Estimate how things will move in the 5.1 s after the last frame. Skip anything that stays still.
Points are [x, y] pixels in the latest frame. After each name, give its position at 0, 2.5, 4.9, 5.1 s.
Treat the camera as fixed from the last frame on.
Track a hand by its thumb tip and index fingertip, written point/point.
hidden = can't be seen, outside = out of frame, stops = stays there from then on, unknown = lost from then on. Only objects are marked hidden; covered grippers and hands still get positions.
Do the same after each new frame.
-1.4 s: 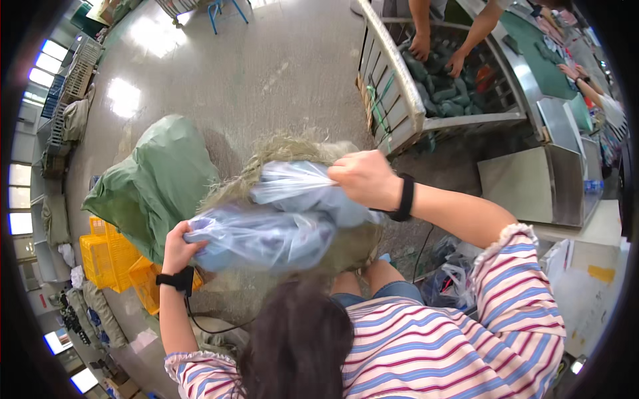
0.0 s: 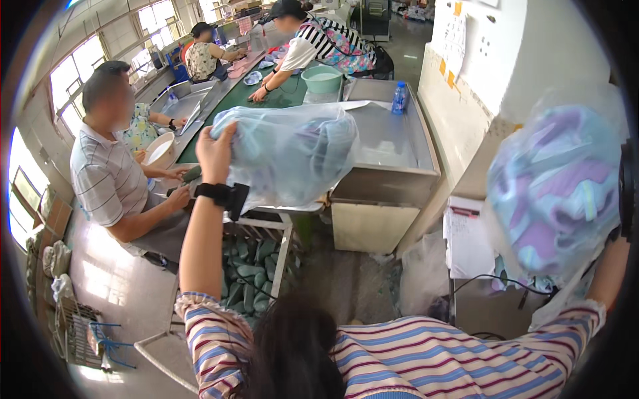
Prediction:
clear plastic bag: [288, 155] [319, 133] hidden [418, 81]
clear bag of blue shoe uppers: [554, 185] [395, 123] stops
left hand: [233, 125]/[224, 127] [271, 142]/[270, 141] [320, 114]/[320, 95] [344, 134]/[344, 115]
right hand: [611, 123]/[605, 114] [365, 112]/[363, 112] unknown

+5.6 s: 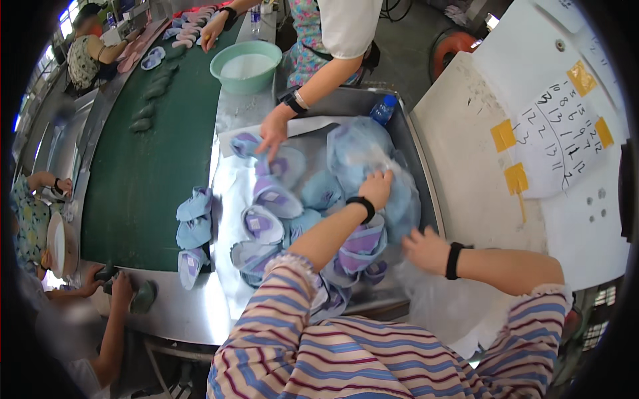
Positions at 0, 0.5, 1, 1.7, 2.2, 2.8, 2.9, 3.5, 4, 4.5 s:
clear plastic bag: [439, 299] [416, 271] stops
clear bag of blue shoe uppers: [369, 170] [347, 169] [374, 176] [353, 181] [318, 170] stops
blue and purple shoe upper: hidden hidden hidden hidden hidden [299, 240] [294, 242] [261, 255] [223, 220] [170, 213]
blue and purple shoe upper: hidden hidden hidden hidden [245, 260] [245, 260] [245, 260] [204, 252] [170, 244] [111, 269]
left hand: [387, 195]/[385, 173] [325, 207]/[334, 194] [355, 68]/[353, 64] [345, 166]/[340, 163] [303, 223]/[296, 197] [268, 310]/[226, 282] [267, 303]/[232, 280] [244, 283]/[236, 263] [163, 264]/[166, 251] [116, 284]/[107, 275]
right hand: [421, 260]/[413, 250] [354, 190]/[356, 180] [376, 174]/[379, 170] [413, 128]/[401, 124] [341, 161]/[335, 157] [302, 228]/[287, 203] [295, 249]/[280, 215] [277, 246]/[257, 222] [212, 229]/[202, 216] [151, 224]/[151, 209]

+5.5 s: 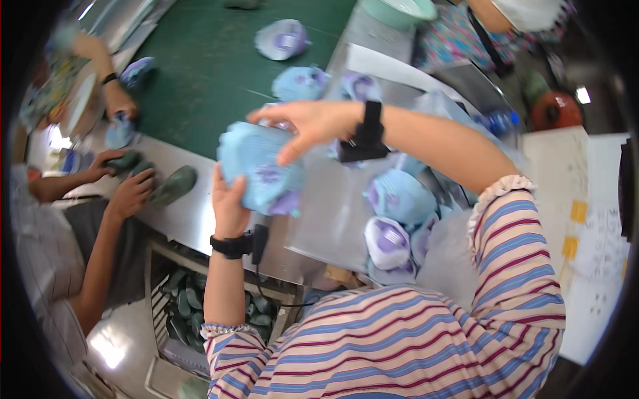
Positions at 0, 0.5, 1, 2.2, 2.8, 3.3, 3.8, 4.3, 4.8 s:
blue and purple shoe upper: [262, 168] [449, 242] [437, 229] [421, 238] [483, 186] [493, 211] [427, 175] [367, 189] [332, 164]
blue and purple shoe upper: [401, 197] [405, 202] [385, 219] [243, 50] [178, 37] stops
left hand: [244, 180]/[239, 159] [376, 207]/[388, 188] [382, 204]/[394, 195] [232, 51]/[219, 45] [401, 251]/[414, 214] [459, 224]/[438, 197] [429, 198]/[428, 167] [311, 158]/[335, 162] [332, 187]/[318, 177]
right hand: [280, 153]/[256, 115] [459, 243]/[443, 220] [444, 216]/[427, 192] [422, 235]/[401, 214] [485, 186]/[480, 160] [495, 205]/[490, 188] [418, 210]/[421, 177] [382, 176]/[371, 160] [358, 171]/[355, 144]

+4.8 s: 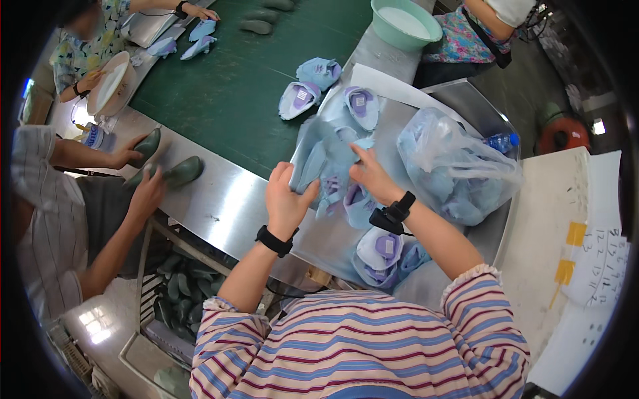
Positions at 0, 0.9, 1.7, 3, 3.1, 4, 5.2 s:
blue and purple shoe upper: [321, 165] [328, 119] [258, 64] hidden hidden hidden hidden
blue and purple shoe upper: hidden [258, 135] [245, 127] stops
blue and purple shoe upper: hidden [377, 241] [364, 244] [338, 222] [322, 226] [311, 192] [311, 192]
blue and purple shoe upper: hidden hidden hidden hidden hidden [390, 198] [322, 141]
left hand: [319, 184]/[307, 174] [248, 150]/[245, 140] [338, 274]/[343, 261] [322, 199]/[322, 205] [317, 202]/[311, 210] [361, 248]/[358, 237] [277, 148]/[293, 151]
right hand: [345, 173]/[348, 150] [334, 127]/[337, 114] [394, 262]/[377, 246] [396, 190]/[397, 178] [399, 234]/[400, 213] [413, 195]/[396, 200] [363, 137]/[334, 141]

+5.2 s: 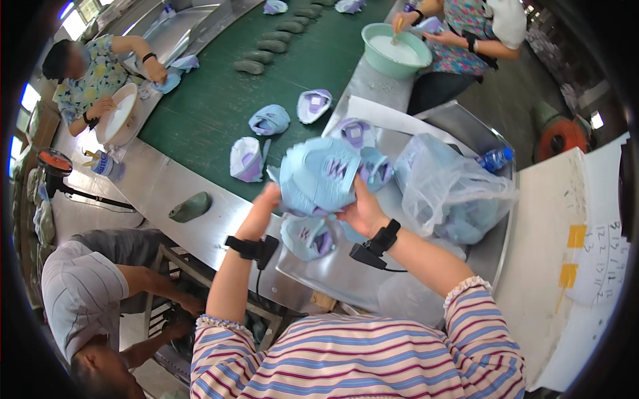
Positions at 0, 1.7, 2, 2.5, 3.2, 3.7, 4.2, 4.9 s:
clear plastic bag: [419, 289] [521, 232] [515, 241] [470, 280] [411, 265] stops
blue and purple shoe upper: [319, 176] [359, 159] [359, 159] [359, 159] [352, 159] [353, 210] stops
blue and purple shoe upper: [421, 280] [421, 280] [440, 291] [346, 227] [261, 195] [274, 155] stops
left hand: [279, 183]/[294, 186] [413, 294]/[428, 286] [426, 282]/[428, 280] [354, 213]/[354, 202] [247, 198]/[246, 181] [250, 149]/[255, 143] [267, 157]/[269, 148] [259, 157]/[263, 147]
right hand: [356, 171]/[331, 175] [564, 225]/[567, 215] [565, 239]/[568, 235] [475, 283]/[467, 283] [353, 181]/[367, 142] [376, 224]/[364, 198] [337, 164]/[342, 143] [375, 118]/[366, 114]

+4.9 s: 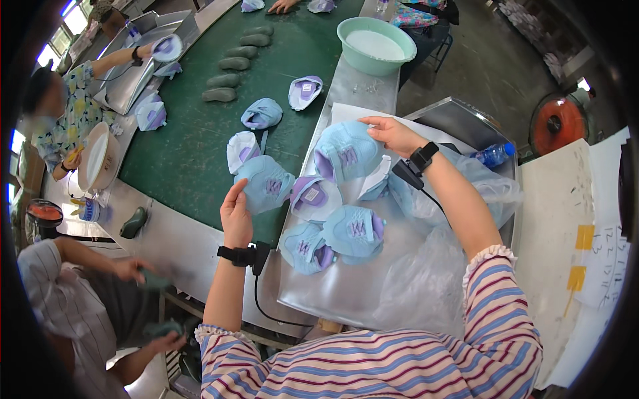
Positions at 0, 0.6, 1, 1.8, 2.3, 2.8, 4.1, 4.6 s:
clear bag of blue shoe uppers: [469, 195] [469, 195] [469, 195] [469, 195] [469, 195] [449, 189] [514, 334] [384, 271]
blue and purple shoe upper: [307, 247] [307, 247] [307, 247] [307, 247] [270, 177] [277, 175] stops
blue and purple shoe upper: [353, 230] [353, 230] [353, 230] [353, 230] [353, 230] [307, 186] hidden [319, 208]
blue and purple shoe upper: [265, 184] [170, 129] [160, 103] stops
blue and purple shoe upper: [347, 151] [351, 190] [348, 184] [348, 184] hidden hidden hidden hidden
left hand: [243, 192]/[246, 180] [154, 132]/[145, 122] [293, 268]/[294, 216] [337, 234]/[341, 187] [290, 182]/[300, 168] [311, 224]/[314, 214] [467, 361]/[482, 318] [325, 256]/[333, 252]
right hand: [366, 131]/[355, 125] [369, 216]/[361, 196] [443, 228]/[441, 208] [429, 291]/[422, 266] [433, 276]/[426, 252] [467, 216]/[467, 186] [567, 269]/[562, 249] [421, 256]/[426, 244]

